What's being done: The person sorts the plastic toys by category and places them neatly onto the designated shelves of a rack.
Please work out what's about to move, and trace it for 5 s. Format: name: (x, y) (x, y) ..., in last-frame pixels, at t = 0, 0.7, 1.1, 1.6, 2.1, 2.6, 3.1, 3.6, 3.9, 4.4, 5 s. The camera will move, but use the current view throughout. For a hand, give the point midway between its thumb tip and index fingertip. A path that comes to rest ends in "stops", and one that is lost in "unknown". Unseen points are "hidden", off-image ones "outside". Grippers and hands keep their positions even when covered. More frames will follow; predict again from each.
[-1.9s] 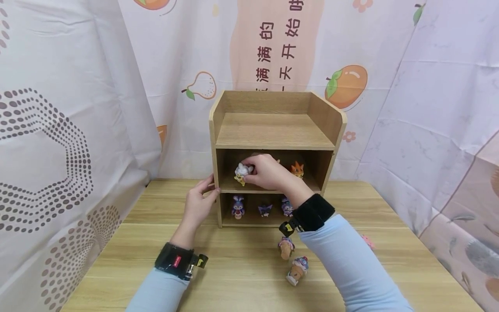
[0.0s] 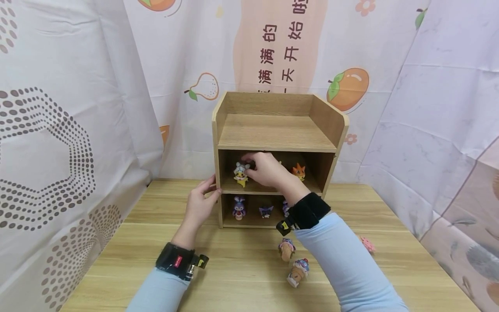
right hand: (247, 166) (243, 173) (242, 171) (240, 169) (240, 169) (246, 170) (258, 179) (284, 189) (299, 194) (323, 197) (355, 203)

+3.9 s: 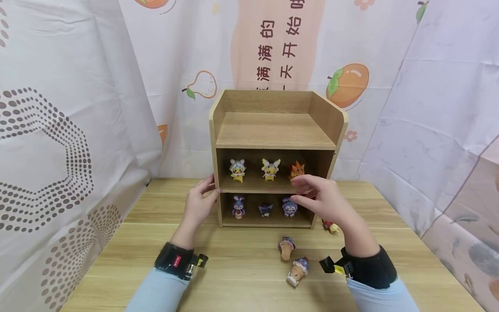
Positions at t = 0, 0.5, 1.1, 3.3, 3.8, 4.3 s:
pink ice cream cone toy: (362, 241) (362, 241) (362, 241) hidden (360, 235) (361, 225)
right hand: (298, 192) (322, 195) (355, 201) unknown

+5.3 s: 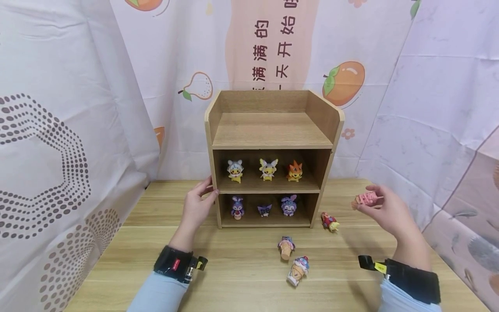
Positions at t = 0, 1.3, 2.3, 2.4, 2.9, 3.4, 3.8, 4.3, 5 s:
pink ice cream cone toy: (364, 200) (353, 192) (320, 196) (319, 196) (316, 195) (318, 182) (318, 164) (316, 144) (311, 128)
right hand: (367, 198) (357, 190) (328, 196) (326, 196) (323, 194) (325, 181) (326, 163) (324, 141) (316, 124)

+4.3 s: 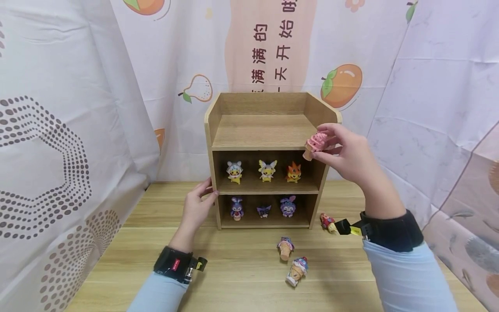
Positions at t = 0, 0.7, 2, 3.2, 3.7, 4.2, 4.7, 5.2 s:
pink ice cream cone toy: (314, 145) (309, 129) (302, 127) (303, 125) stops
right hand: (322, 142) (314, 125) (305, 124) (308, 121) (308, 121) (312, 120) stops

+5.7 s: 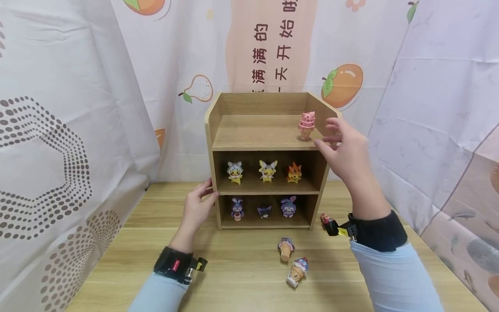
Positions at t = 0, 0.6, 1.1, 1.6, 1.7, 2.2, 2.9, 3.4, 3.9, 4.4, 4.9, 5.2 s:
right hand: (326, 131) (341, 148) (350, 166) (351, 179) (350, 181) (346, 197) (336, 213) (334, 221) (333, 228) (334, 227) (336, 226) (337, 222)

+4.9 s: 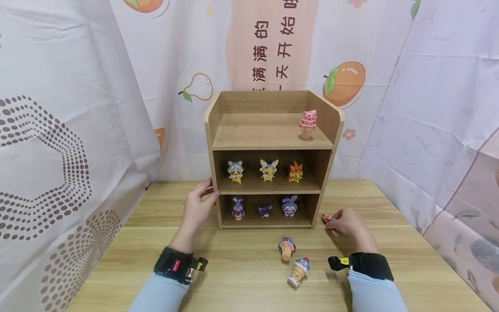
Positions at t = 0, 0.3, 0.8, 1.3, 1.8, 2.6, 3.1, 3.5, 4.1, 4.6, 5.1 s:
red and yellow ice cream cone toy: (330, 219) (334, 214) (337, 209) (344, 202) (347, 197) (343, 195) (335, 197) (328, 197) (316, 199) (308, 198) (301, 196)
right hand: (338, 226) (338, 221) (342, 212) (347, 203) (350, 198) (345, 198) (337, 199) (331, 199) (320, 200) (312, 199) (305, 196)

